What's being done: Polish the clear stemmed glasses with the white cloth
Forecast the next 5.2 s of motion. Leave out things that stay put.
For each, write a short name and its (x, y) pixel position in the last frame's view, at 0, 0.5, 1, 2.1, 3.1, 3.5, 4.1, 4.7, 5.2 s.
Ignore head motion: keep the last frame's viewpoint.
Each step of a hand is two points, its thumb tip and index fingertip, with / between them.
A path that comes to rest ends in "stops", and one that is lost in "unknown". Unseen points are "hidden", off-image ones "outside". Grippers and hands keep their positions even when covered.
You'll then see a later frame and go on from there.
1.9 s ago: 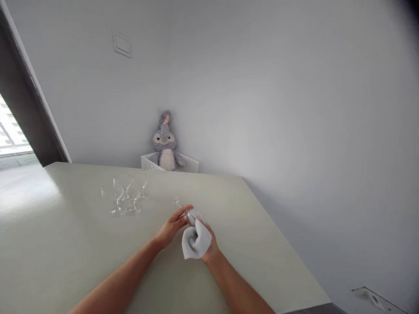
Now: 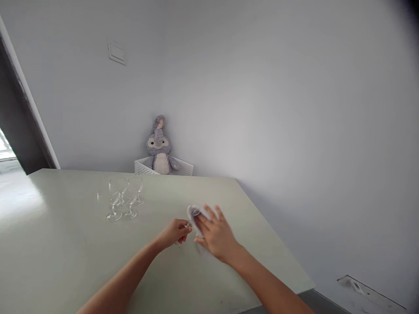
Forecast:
white cloth: (196, 223) (193, 218) (190, 216) (199, 231) (205, 265) (205, 265) (205, 265) (205, 265) (204, 270)
clear stemmed glass: (191, 223) (198, 213) (205, 204) (184, 210) (214, 203) (227, 191) stops
left hand: (190, 230)/(187, 240) (185, 227)/(188, 231) (189, 222)/(191, 221) (180, 208)/(182, 205) (190, 219)/(183, 204) (183, 217)/(180, 209) (160, 211)/(155, 208) (124, 214)/(121, 216) (125, 207)/(126, 209)
right hand: (199, 237)/(195, 217) (210, 200)/(198, 207) (198, 212)/(196, 208) (210, 230)/(206, 223) (205, 209)/(203, 206) (224, 196)/(223, 195) (232, 207)/(232, 202) (195, 250)/(194, 248) (198, 238)/(203, 236)

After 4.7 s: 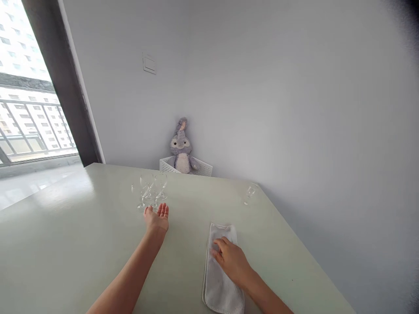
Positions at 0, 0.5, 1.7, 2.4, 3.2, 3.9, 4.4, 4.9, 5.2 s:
white cloth: (222, 270) (221, 270) (227, 224) (270, 242) hidden (207, 245) (209, 215) (206, 212) (208, 221)
clear stemmed glass: (156, 198) (157, 197) (194, 204) (189, 205) (192, 209) (194, 210) (193, 210) (191, 209) (198, 214)
left hand: (152, 204)/(149, 207) (153, 198)/(152, 201) (191, 203)/(189, 198) (191, 207)/(188, 199) (195, 211)/(191, 203) (194, 210)/(196, 205) (191, 208)/(194, 205) (192, 209)/(194, 204) (200, 215)/(204, 212)
right hand: (214, 249)/(212, 247) (217, 238)/(222, 237) (246, 219)/(240, 213) (252, 213)/(253, 207) unknown

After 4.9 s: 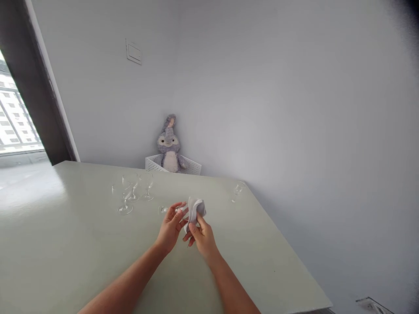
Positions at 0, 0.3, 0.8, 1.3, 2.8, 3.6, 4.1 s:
white cloth: (195, 213) (197, 222) (196, 229) (201, 228) (210, 239) stops
clear stemmed glass: (179, 210) (187, 215) (187, 220) (190, 219) (204, 230) (204, 229) (205, 235)
left hand: (181, 210)/(183, 205) (189, 216)/(193, 213) (187, 213)/(195, 212) (191, 217)/(198, 211) (196, 233)/(202, 224) (196, 233)/(201, 224) (200, 240)/(200, 236)
right hand: (192, 222)/(190, 210) (191, 228)/(186, 225) (184, 244)/(184, 240) (192, 233)/(189, 236) (210, 227)/(205, 234) (210, 228)/(204, 235) (211, 253)/(207, 248)

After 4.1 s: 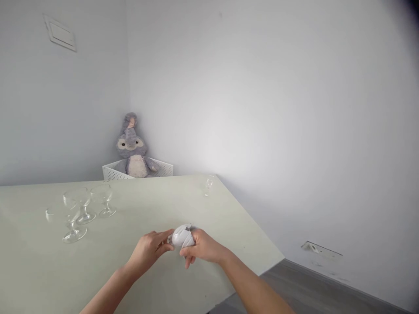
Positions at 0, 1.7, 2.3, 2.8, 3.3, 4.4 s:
white cloth: (183, 237) (170, 230) (168, 227) (148, 284) (157, 284) (157, 284)
clear stemmed glass: (177, 237) hidden (163, 218) (124, 203) (183, 207) (201, 190)
left hand: (172, 244)/(173, 240) (174, 244)/(171, 250) (161, 227)/(161, 218) (133, 213)/(124, 203) (164, 232)/(165, 214) (155, 231)/(154, 219)
right hand: (181, 254)/(179, 250) (170, 241)/(168, 235) (164, 235)/(156, 233) (161, 268)/(158, 258) (174, 212)/(174, 213) (198, 192)/(200, 191)

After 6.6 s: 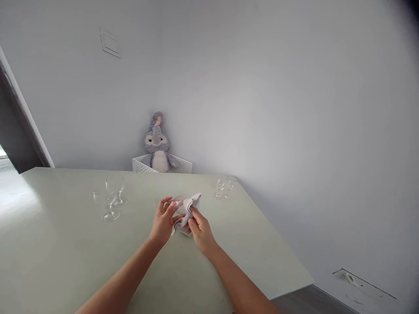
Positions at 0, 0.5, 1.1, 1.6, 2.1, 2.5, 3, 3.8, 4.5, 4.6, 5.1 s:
white cloth: (187, 214) (189, 215) (191, 220) (189, 225) (189, 226) (185, 228) (186, 232) (185, 228) (186, 226) (187, 226) (194, 232)
clear stemmed glass: (174, 206) (184, 210) (185, 211) (186, 213) (189, 213) (182, 216) (186, 213) (184, 212) (184, 214) (184, 214) (196, 220)
left hand: (173, 203)/(172, 200) (179, 207)/(178, 201) (185, 213)/(187, 208) (187, 214)/(189, 210) (186, 214)/(192, 206) (182, 209)/(187, 207) (186, 214)/(189, 203) (184, 212)/(186, 206) (184, 210)/(184, 200) (183, 210)/(182, 200) (188, 223)/(192, 218)
right hand: (190, 218)/(185, 207) (186, 227)/(185, 216) (187, 225)/(186, 222) (192, 223)/(185, 223) (198, 217)/(190, 223) (182, 237)/(182, 231) (194, 222)/(189, 223) (188, 229)/(185, 223) (187, 229)/(184, 226) (185, 234)/(182, 229) (200, 228)/(196, 228)

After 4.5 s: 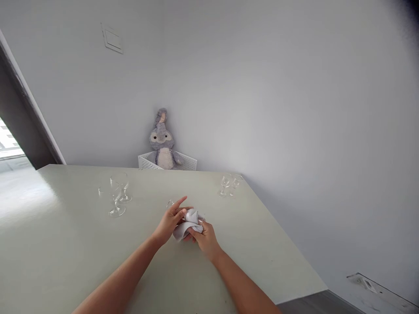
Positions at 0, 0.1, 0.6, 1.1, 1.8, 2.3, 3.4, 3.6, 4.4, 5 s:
white cloth: (189, 224) (190, 224) (197, 230) (236, 217) (203, 206) (191, 220) (183, 215) (173, 232) (173, 259) (173, 259)
clear stemmed glass: (185, 213) (185, 213) (197, 218) (197, 210) (198, 208) (197, 206) (161, 200) (155, 197) (187, 209) (213, 188)
left hand: (186, 208)/(187, 198) (185, 208)/(185, 198) (191, 222)/(196, 216) (188, 219)/(191, 217) (192, 218)/(193, 213) (186, 216)/(192, 209) (170, 200)/(167, 201) (165, 197)/(159, 196) (194, 217)/(189, 201) (184, 210)/(183, 208)
right hand: (189, 228)/(187, 225) (188, 232)/(185, 227) (202, 227)/(199, 227) (239, 224)/(235, 219) (215, 195)/(207, 198) (195, 215)/(188, 214) (180, 231)/(179, 214) (167, 246)/(162, 235) (189, 221)/(186, 223) (210, 193)/(207, 191)

